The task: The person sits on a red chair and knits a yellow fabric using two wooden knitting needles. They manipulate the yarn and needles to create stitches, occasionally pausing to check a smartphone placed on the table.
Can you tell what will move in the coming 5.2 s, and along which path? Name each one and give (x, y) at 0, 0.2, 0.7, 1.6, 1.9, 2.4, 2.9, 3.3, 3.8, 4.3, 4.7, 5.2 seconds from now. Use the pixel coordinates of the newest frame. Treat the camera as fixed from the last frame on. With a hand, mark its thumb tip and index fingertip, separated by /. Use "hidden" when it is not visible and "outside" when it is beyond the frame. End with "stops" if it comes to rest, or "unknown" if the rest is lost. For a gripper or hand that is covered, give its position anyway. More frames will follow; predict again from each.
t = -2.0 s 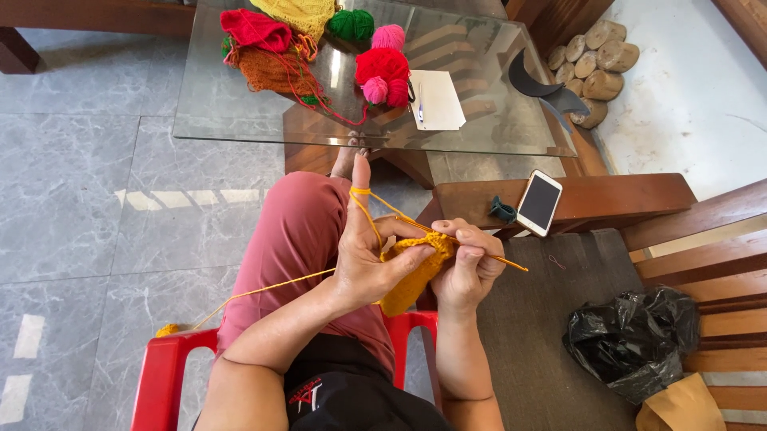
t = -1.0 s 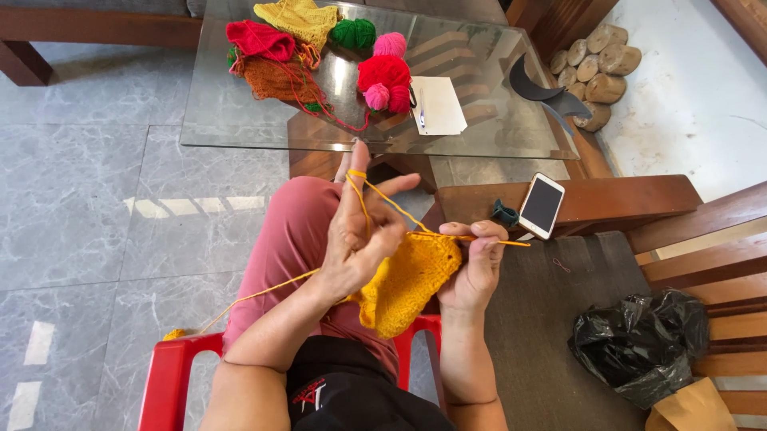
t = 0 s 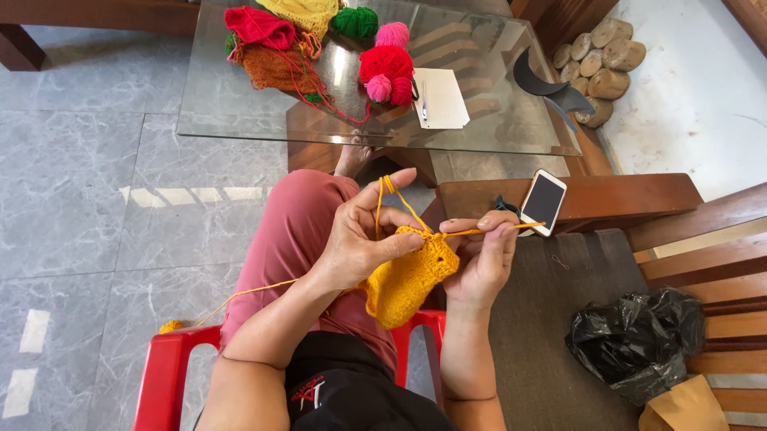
yellow crocheted fabric: (410, 277) (412, 272) (416, 267) (396, 274) (389, 272) (391, 263) (386, 286) (391, 277) (392, 274) (400, 277) (402, 283) (396, 283)
orange crochet hook: (485, 230) (496, 236) (483, 269) (455, 262) (450, 271) (434, 260) (456, 258) (453, 288) (461, 281) (462, 250) (454, 246) (457, 245)
left hand: (422, 246)/(411, 172) (419, 240)/(401, 164) (419, 237)/(369, 161) (387, 210)/(331, 146) (381, 204)/(332, 143) (383, 210)/(312, 152) (380, 213)/(338, 138) (389, 229)/(308, 141) (392, 235)/(351, 147) (416, 246)/(369, 154) (421, 245)/(365, 160) (412, 256)/(357, 159)
right hand: (513, 229)/(492, 230) (519, 238)/(497, 235) (469, 266)/(457, 249) (455, 278)/(440, 253) (449, 289)/(440, 262) (423, 270)/(422, 249) (465, 269)/(444, 253) (452, 300)/(446, 276) (454, 293)/(451, 268) (476, 258)/(457, 244) (459, 253)/(443, 240) (469, 252)/(452, 238)

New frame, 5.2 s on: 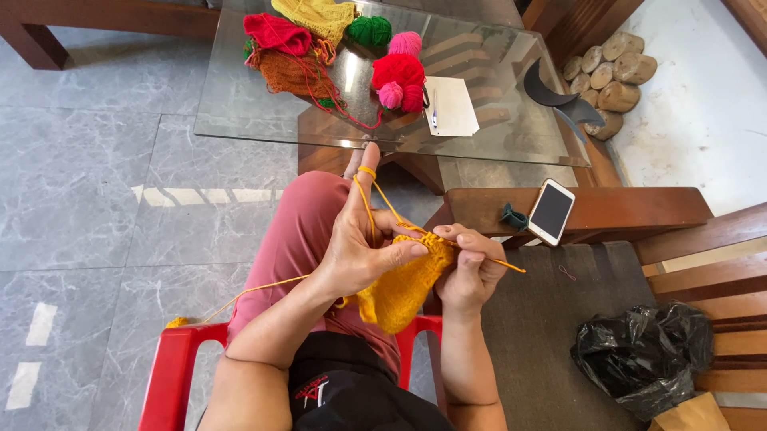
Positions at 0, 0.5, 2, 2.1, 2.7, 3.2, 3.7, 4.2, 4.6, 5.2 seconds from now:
yellow crocheted fabric: (404, 284) (404, 276) (404, 268) (402, 268) (394, 265) (399, 270) (407, 268) (407, 274) (402, 283) (397, 281)
orange crochet hook: (465, 248) (491, 275) (469, 257) (470, 261) (475, 270) (496, 246) (478, 245) (478, 232) (484, 233) (487, 235)
left hand: (421, 256)/(370, 160) (420, 245)/(380, 152) (425, 235)/(381, 155) (423, 233)/(380, 152) (403, 222)/(385, 164) (416, 235)/(406, 175) (426, 241)/(417, 182) (430, 250)/(421, 180) (422, 252)/(426, 191) (419, 256)/(432, 201)
right hand: (477, 255)/(460, 241) (501, 284)/(489, 269) (460, 262)/(451, 244) (460, 265)/(452, 246) (480, 282)/(470, 262) (512, 251)/(495, 243) (493, 254)/(475, 241) (498, 232)/(480, 228) (501, 230)/(490, 225) (508, 230)/(495, 225)

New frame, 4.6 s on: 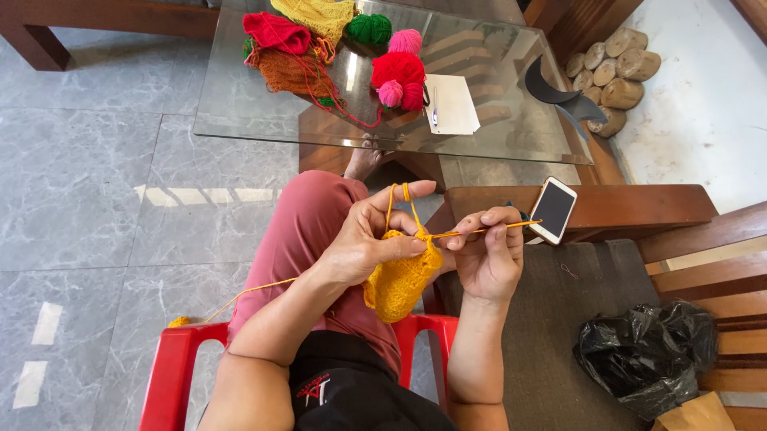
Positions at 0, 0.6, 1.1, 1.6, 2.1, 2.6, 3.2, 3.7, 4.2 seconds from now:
yellow crocheted fabric: (400, 280) (395, 279) (392, 277) (395, 280) (404, 274) (404, 271) (397, 261) (392, 271) (393, 277)
orange crochet hook: (483, 230) (486, 232) (492, 233) (494, 238) (481, 234) (444, 246) (471, 249) (476, 267) (479, 282)
left hand: (421, 250)/(425, 188) (418, 254)/(431, 198) (414, 244)/(421, 192) (418, 250)/(423, 198) (433, 250)/(421, 187) (425, 227)/(414, 177) (408, 226)/(398, 169) (403, 234)/(416, 190) (405, 242)/(426, 210)
right hand: (501, 227)/(490, 222) (508, 227)/(494, 223) (510, 231)/(497, 226) (514, 236)/(502, 232) (491, 233)/(477, 228) (430, 246)/(429, 234) (475, 255)/(462, 241) (478, 276)/(467, 265) (477, 293)/(466, 284)

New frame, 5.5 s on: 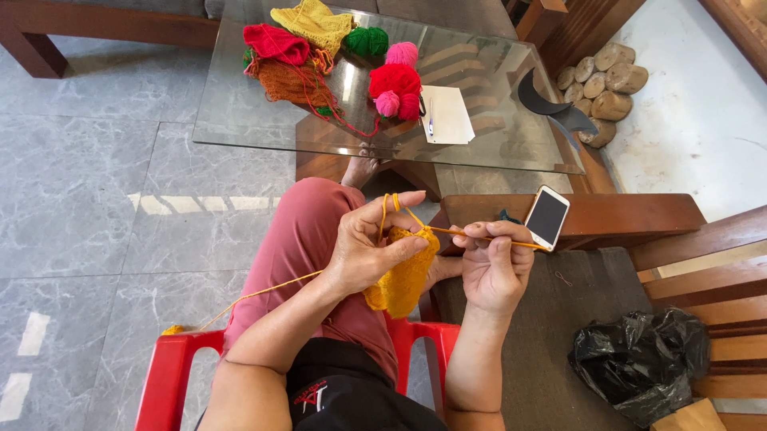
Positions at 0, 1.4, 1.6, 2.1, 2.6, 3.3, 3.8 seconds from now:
yellow crocheted fabric: (401, 274) (394, 280) (392, 280) (410, 279) (426, 286) (432, 266) (411, 280)
orange crochet hook: (485, 238) (490, 245) (487, 242) (457, 239) (484, 241) (475, 261) (492, 249)
left hand: (428, 246)/(422, 193) (415, 246)/(419, 210) (415, 244)/(421, 215) (435, 251)/(430, 203) (397, 230)/(389, 239) (436, 257)/(411, 169) (418, 253)/(412, 187)
right hand: (506, 240)/(494, 229) (506, 244)/(496, 235) (505, 240)/(494, 232) (466, 241)/(448, 233) (507, 237)/(486, 236) (476, 269)/(472, 253) (518, 252)/(501, 247)

